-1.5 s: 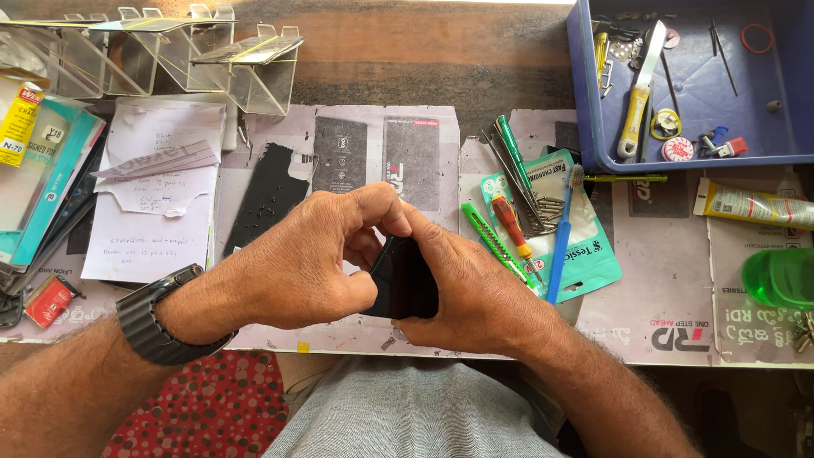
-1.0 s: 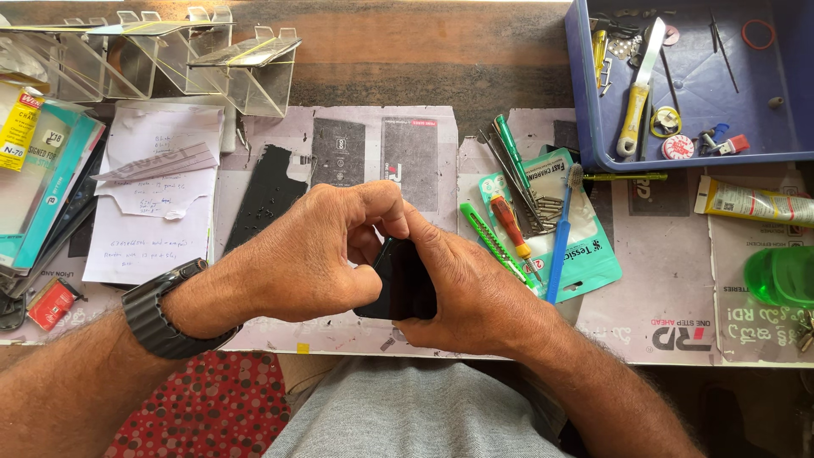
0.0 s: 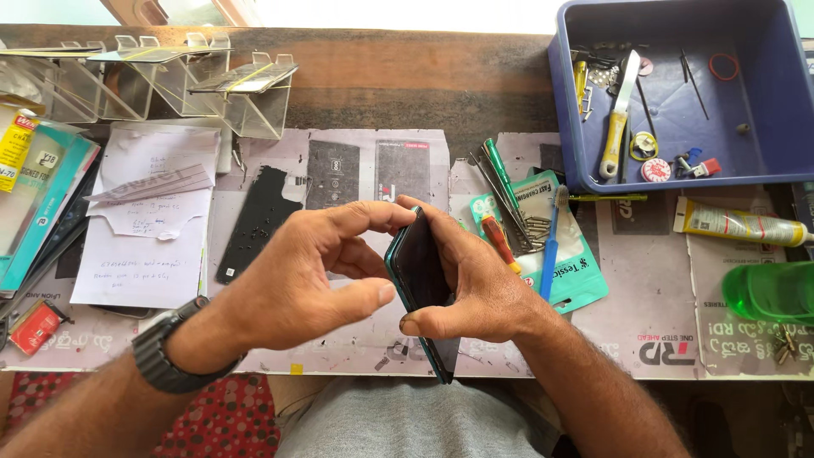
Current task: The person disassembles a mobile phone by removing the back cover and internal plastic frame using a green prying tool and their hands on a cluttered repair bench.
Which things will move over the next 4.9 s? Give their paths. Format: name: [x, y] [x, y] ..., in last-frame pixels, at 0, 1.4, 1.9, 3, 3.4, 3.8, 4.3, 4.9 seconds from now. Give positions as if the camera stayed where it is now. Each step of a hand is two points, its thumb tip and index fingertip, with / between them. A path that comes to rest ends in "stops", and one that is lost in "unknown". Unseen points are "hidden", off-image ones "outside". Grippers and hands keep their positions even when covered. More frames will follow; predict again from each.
black smartphone body with battery: [422, 286] [416, 284] [412, 282] [386, 300] [385, 308] [389, 298] [394, 304] [388, 315]
teal plastic phone frame: [410, 293] [403, 291] [398, 267] [378, 286] [377, 301] [387, 288] [389, 290] [384, 300]
left hand: [385, 291]/[412, 218] [384, 261]/[418, 216] [373, 284]/[393, 259] [360, 292]/[400, 262] [355, 295]/[396, 273] [341, 283]/[364, 265] [321, 299]/[342, 282] [325, 338]/[350, 315]
right hand: [410, 326]/[403, 200] [403, 310]/[406, 199] [403, 327]/[406, 198] [395, 333]/[400, 223] [391, 338]/[384, 241] [392, 326]/[387, 240] [402, 331]/[401, 254] [398, 320]/[394, 270]

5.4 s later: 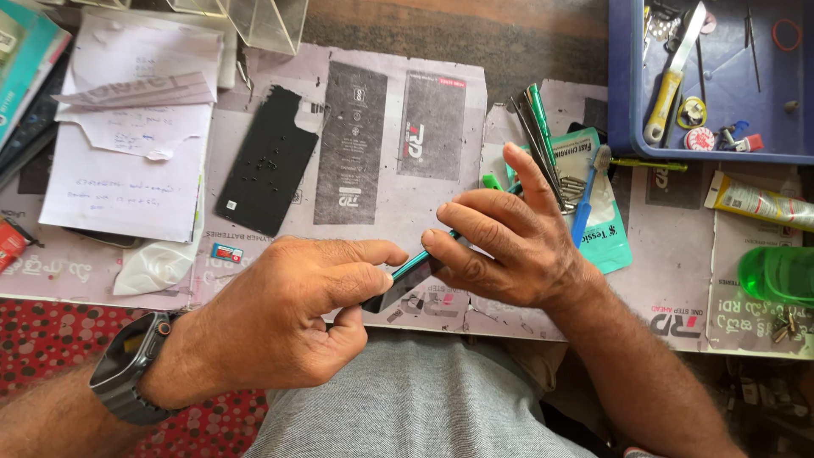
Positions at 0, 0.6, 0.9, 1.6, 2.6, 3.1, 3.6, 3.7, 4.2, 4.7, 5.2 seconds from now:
black smartphone body with battery: [426, 265] [424, 261] [428, 252] [462, 215] [482, 234] [490, 234] [496, 240] [496, 241] [498, 235] [499, 235] [484, 242]
teal plastic phone frame: [425, 256] [426, 247] [438, 236] [463, 211] [487, 229] [495, 230] [500, 236] [500, 237] [501, 231] [502, 231] [488, 238]
left hand: [350, 311]/[374, 298] [355, 293]/[375, 283] [361, 293]/[386, 269] [397, 297]/[422, 263] [446, 322]/[426, 252] [451, 323]/[431, 246] [456, 334]/[433, 249] [457, 335]/[433, 253] [454, 330]/[429, 236] [455, 327]/[428, 236] [456, 280]/[427, 218]
right hand: [423, 268]/[425, 239] [440, 236]/[419, 238] [438, 237]/[416, 237] [446, 219]/[471, 172] [479, 290]/[550, 145] [483, 293]/[556, 147] [489, 301]/[557, 154] [489, 301]/[558, 153] [495, 295]/[523, 175] [499, 295]/[523, 178] [502, 283]/[499, 177]

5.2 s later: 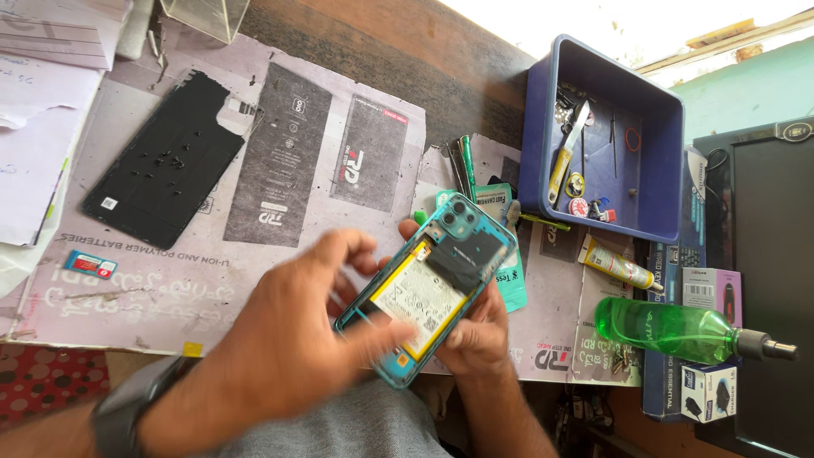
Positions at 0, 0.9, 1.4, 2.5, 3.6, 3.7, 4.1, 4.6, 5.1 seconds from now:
black smartphone body with battery: [426, 290] [364, 259] [354, 242] [353, 236] [374, 253] [373, 253] [370, 239] [372, 234] [375, 234]
teal plastic phone frame: [430, 286] [364, 257] [357, 240] [376, 235] [378, 249] [375, 247] [370, 235] [372, 230] [375, 231]
left hand: [403, 331]/[369, 258] [316, 215]/[392, 220] [297, 235]/[389, 225] [312, 227]/[403, 225] [302, 228]/[402, 218] [300, 226]/[402, 215] [285, 221]/[399, 207] [287, 216]/[406, 207] [285, 208]/[407, 205]
right hand: [447, 335]/[440, 226] [386, 288]/[408, 196] [360, 327]/[395, 230] [381, 321]/[419, 235] [381, 325]/[442, 252] [378, 322]/[440, 249] [377, 313]/[448, 248] [381, 315]/[462, 256] [379, 316]/[465, 262]

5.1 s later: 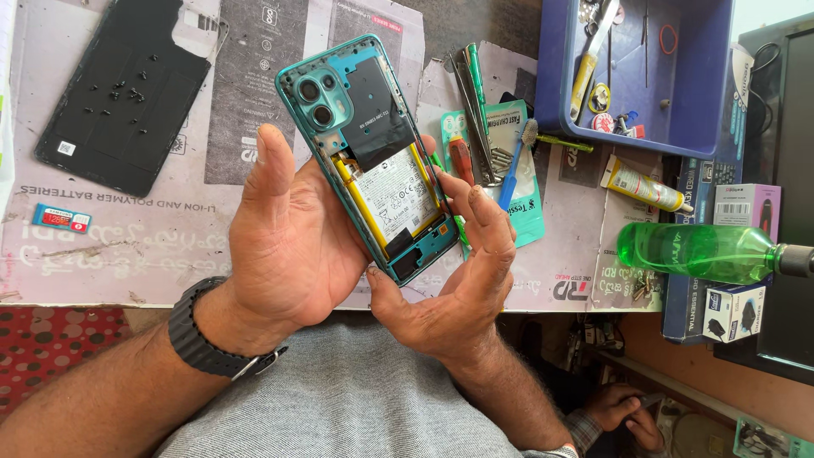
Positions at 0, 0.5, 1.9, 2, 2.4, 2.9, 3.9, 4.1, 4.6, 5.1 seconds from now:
black smartphone body with battery: [369, 163] [373, 160] [363, 158] [364, 156] [356, 152] [364, 168] [353, 154] [356, 154] [364, 163] [370, 160]
teal plastic phone frame: [369, 159] [374, 157] [401, 159] [403, 157] [393, 154] [378, 161] [356, 150] [361, 148] [367, 159] [381, 156]
left hand: [247, 127]/[406, 126] [265, 130]/[411, 124] [368, 178]/[406, 131] [368, 173]/[409, 133] [344, 153]/[398, 131] [309, 139]/[411, 131] [313, 120]/[403, 142] [300, 122]/[400, 145] [306, 130]/[406, 163] [293, 131]/[419, 162]
right hand: [380, 260]/[479, 192] [377, 259]/[487, 199] [408, 288]/[441, 247] [401, 288]/[436, 247] [418, 266]/[439, 244] [407, 266]/[432, 254] [388, 260]/[397, 230] [384, 262]/[387, 232] [388, 278]/[393, 253] [389, 283]/[400, 260]

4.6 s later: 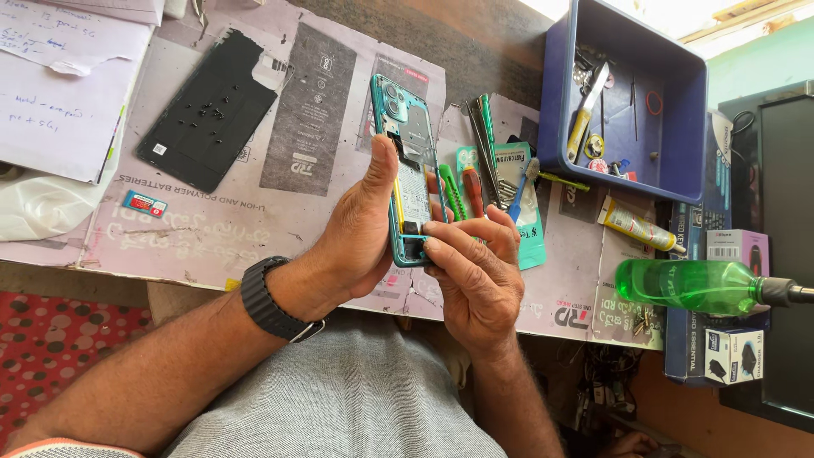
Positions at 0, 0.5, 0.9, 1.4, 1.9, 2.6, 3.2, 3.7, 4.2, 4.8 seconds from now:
black smartphone body with battery: [404, 176] [411, 171] [406, 167] [393, 160] [392, 161] [397, 165] [399, 163] [407, 170] [392, 179] [398, 194]
teal plastic phone frame: [408, 170] [420, 167] [426, 161] [415, 161] [418, 162] [422, 161] [426, 161] [408, 167] [389, 178] [398, 191]
left hand: [367, 145]/[436, 180] [360, 144]/[447, 177] [383, 148]/[445, 168] [388, 157]/[425, 157] [391, 155]/[425, 149] [404, 161]/[421, 135] [397, 160]/[428, 146] [379, 148]/[447, 161] [391, 173]/[406, 149] [387, 183]/[411, 162]
right hand: [420, 267]/[426, 244] [421, 271]/[432, 251] [418, 267]/[434, 242] [411, 262]/[436, 234] [417, 266]/[440, 238] [424, 264]/[446, 239] [419, 265]/[434, 249] [464, 253]/[484, 211] [437, 253]/[437, 230] [463, 217]/[477, 182]

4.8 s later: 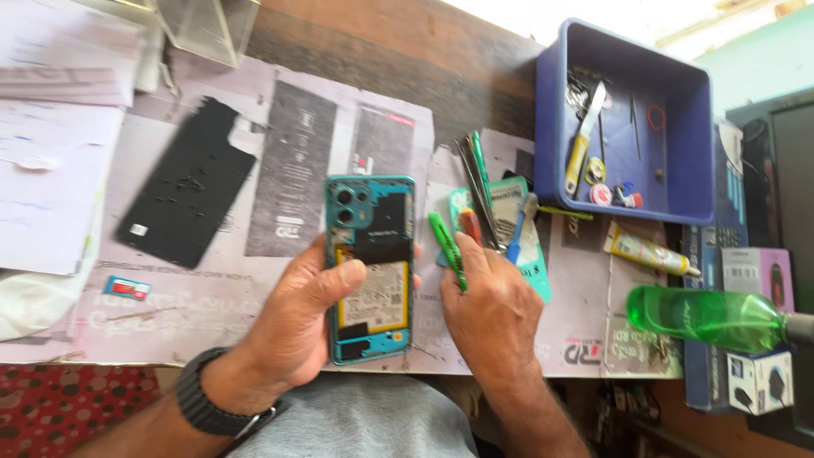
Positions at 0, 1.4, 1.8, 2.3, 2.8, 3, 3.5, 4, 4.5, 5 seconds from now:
black smartphone body with battery: [370, 271] [362, 238] [379, 242] [372, 246] [379, 249] [379, 246] [373, 253] [371, 246] [379, 261] [380, 262]
teal plastic phone frame: [370, 268] [370, 239] [354, 264] [319, 284] [324, 297] [334, 294] [329, 298] [320, 284] [337, 310] [340, 312]
green utility knife prying tool: [448, 251] [468, 312] [443, 385] [409, 430] [458, 299] [456, 263] [501, 281] [458, 287] [430, 293] [426, 291]
left hand: [355, 266]/[384, 231] [295, 241]/[380, 194] [353, 269]/[385, 195] [366, 296]/[401, 203] [367, 299]/[387, 237] [368, 298]/[387, 246] [359, 312]/[406, 218] [354, 306]/[402, 215] [368, 320]/[401, 229] [370, 321]/[402, 232]
right hand: [451, 271]/[462, 235] [393, 334]/[444, 289] [380, 371]/[415, 335] [373, 406]/[384, 359] [468, 345]/[454, 293] [469, 318]/[449, 261] [519, 316]/[505, 300] [479, 323]/[475, 296] [449, 328]/[448, 298] [445, 324]/[443, 295]

